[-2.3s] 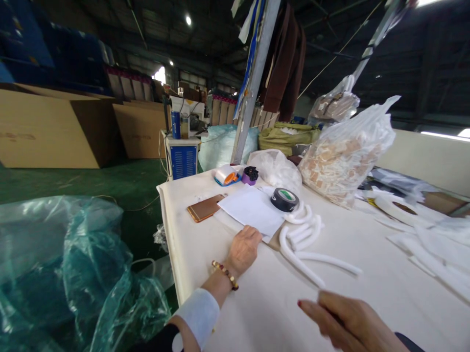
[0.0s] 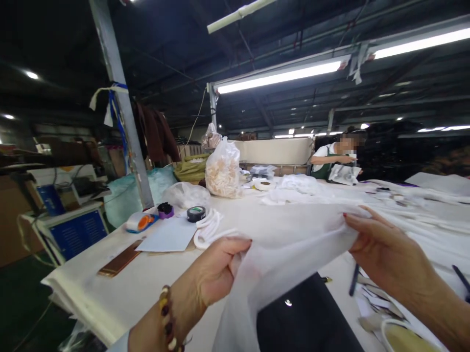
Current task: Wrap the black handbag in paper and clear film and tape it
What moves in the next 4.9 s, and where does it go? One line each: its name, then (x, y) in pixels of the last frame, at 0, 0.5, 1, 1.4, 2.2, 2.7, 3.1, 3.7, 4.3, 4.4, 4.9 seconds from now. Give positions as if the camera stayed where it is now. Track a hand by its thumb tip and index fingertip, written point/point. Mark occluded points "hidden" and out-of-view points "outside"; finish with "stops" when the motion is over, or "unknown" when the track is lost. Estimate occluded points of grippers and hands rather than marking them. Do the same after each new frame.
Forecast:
white tissue paper sheet: (290, 246) outside (294, 288) (284, 273) (289, 277) (286, 285) (282, 285) (282, 283) (283, 272) (250, 269) (261, 270)
left hand: (254, 248)/(253, 247) outside unknown

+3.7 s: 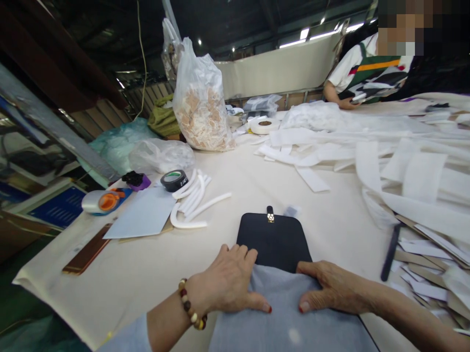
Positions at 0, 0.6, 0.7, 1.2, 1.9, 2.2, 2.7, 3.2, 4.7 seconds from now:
white tissue paper sheet: (285, 318) (290, 282) (242, 267) (260, 272) (296, 283) (300, 291) (303, 295) (307, 300) hidden
white foam tube: (178, 224) (178, 224) (178, 224) (177, 227) (242, 232) (263, 255) (276, 265) (255, 263) hidden
left hand: (273, 312)/(259, 256) (288, 303)/(283, 278) (289, 291)/(287, 277) unknown

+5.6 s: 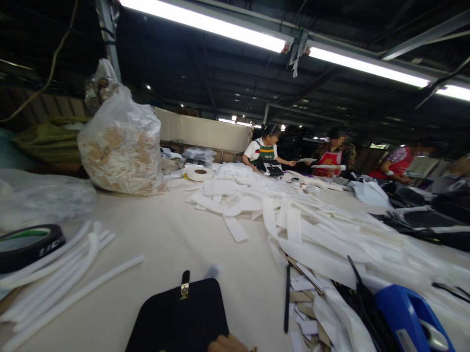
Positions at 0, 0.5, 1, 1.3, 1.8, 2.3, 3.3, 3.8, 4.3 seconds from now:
black handbag: (180, 321) (180, 321) (180, 321) (180, 321) (180, 321) (180, 336) outside outside outside

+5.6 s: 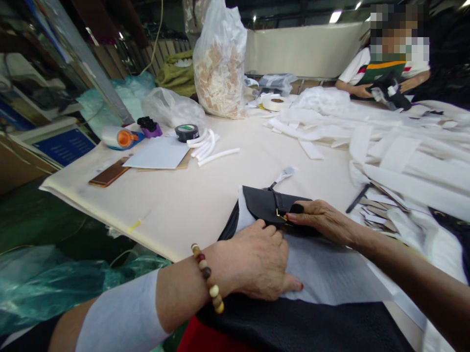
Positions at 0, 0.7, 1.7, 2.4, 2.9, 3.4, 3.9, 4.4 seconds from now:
white tissue paper sheet: (316, 264) (308, 263) (303, 265) (307, 264) (307, 260) (310, 269) (312, 264) (312, 256)
left hand: (308, 289)/(285, 251) (322, 347)/(307, 283) (303, 334)/(304, 286) (299, 316)/(304, 280) (298, 310)/(305, 278) (305, 324)/(298, 281) (306, 324)/(305, 277) (315, 321)/(317, 272)
right hand: (285, 216)/(298, 225) (285, 222)/(302, 232) (286, 235)/(284, 240) (288, 226)/(286, 233) (291, 216)/(282, 217) (288, 237)/(278, 233) (293, 219)/(282, 217) (301, 221)/(287, 211)

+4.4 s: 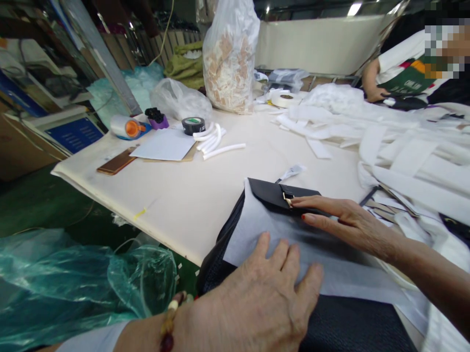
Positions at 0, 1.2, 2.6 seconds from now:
black handbag: (281, 200) (285, 210) (280, 208)
white tissue paper sheet: (316, 252) (323, 260) (313, 262)
left hand: (315, 315)/(319, 269) outside/(306, 268) (303, 336)/(304, 275)
right hand: (306, 217)/(291, 208) (296, 221)/(292, 225) (299, 225)/(288, 220)

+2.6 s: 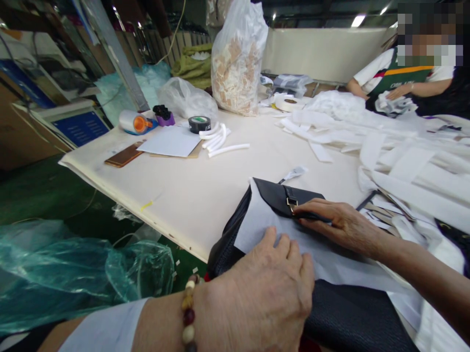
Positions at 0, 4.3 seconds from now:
white tissue paper sheet: (316, 252) (251, 180)
left hand: (305, 317)/(307, 264) (296, 202)/(295, 197)

